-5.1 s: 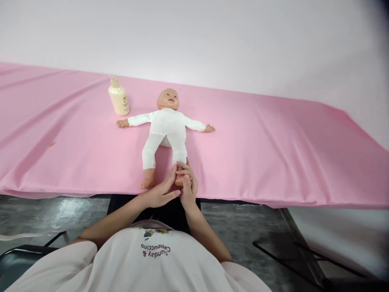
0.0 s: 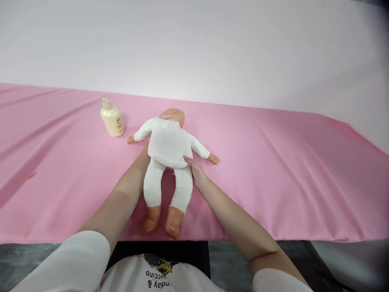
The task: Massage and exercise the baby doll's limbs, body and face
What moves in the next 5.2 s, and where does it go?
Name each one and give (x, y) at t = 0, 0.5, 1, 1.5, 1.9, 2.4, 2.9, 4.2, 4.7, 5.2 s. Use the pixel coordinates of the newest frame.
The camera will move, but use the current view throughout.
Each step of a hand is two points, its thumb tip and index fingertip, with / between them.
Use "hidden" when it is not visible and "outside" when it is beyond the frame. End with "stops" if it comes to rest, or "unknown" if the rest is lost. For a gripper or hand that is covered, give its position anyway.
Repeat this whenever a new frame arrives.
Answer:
right hand: (181, 155)/(175, 156) (181, 155)/(189, 143) (181, 155)/(187, 142) (193, 148)/(195, 143) (187, 153)/(193, 141) (180, 158)/(186, 143) (180, 158)/(185, 142) (187, 107)/(177, 91) unknown

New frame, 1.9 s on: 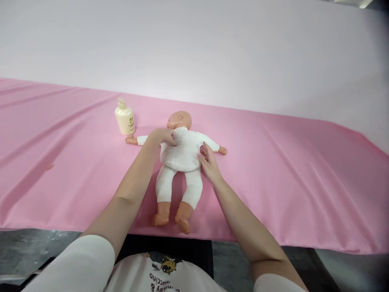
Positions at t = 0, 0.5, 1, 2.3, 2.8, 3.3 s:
left hand: (177, 144)/(172, 138) (119, 95)/(125, 97) (118, 97)/(127, 98) (211, 107)/(208, 86) unknown
right hand: (197, 153)/(202, 142) (189, 158)/(195, 144) (189, 158)/(194, 143) (204, 108)/(194, 93) unknown

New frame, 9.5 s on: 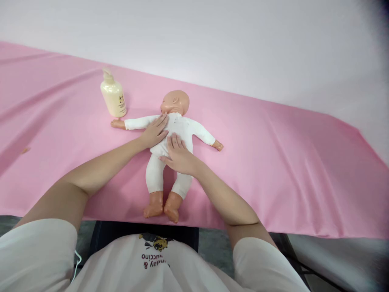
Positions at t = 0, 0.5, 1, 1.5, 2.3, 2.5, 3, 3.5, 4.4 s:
left hand: (168, 131)/(169, 117) (170, 145)/(174, 146) (169, 136)/(176, 137) (166, 131)/(171, 123) (158, 151)/(156, 149) (163, 147)/(163, 145) (168, 148)/(168, 149) (172, 143)/(170, 149) (169, 140)/(168, 144)
right hand: (157, 156)/(166, 137) (168, 136)/(164, 127) (171, 135)/(180, 124) (168, 158)/(168, 146) (184, 156)/(179, 155) (185, 153)/(179, 153) (181, 148)/(177, 149) (181, 144)/(179, 151) (182, 140)/(180, 147)

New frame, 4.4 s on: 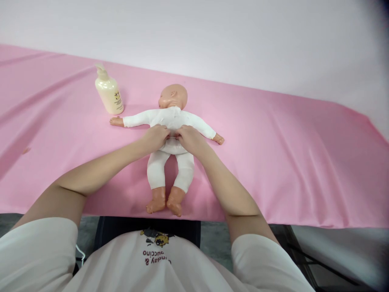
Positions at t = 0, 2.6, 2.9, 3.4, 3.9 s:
left hand: (167, 136)/(167, 140) (168, 117)/(168, 113) (169, 117)/(169, 118) (170, 115)/(168, 114) (171, 116)/(168, 110)
right hand: (180, 135)/(178, 142) (178, 119)/(177, 114) (178, 116)/(177, 117) (177, 117)/(178, 117) (178, 117)/(177, 113)

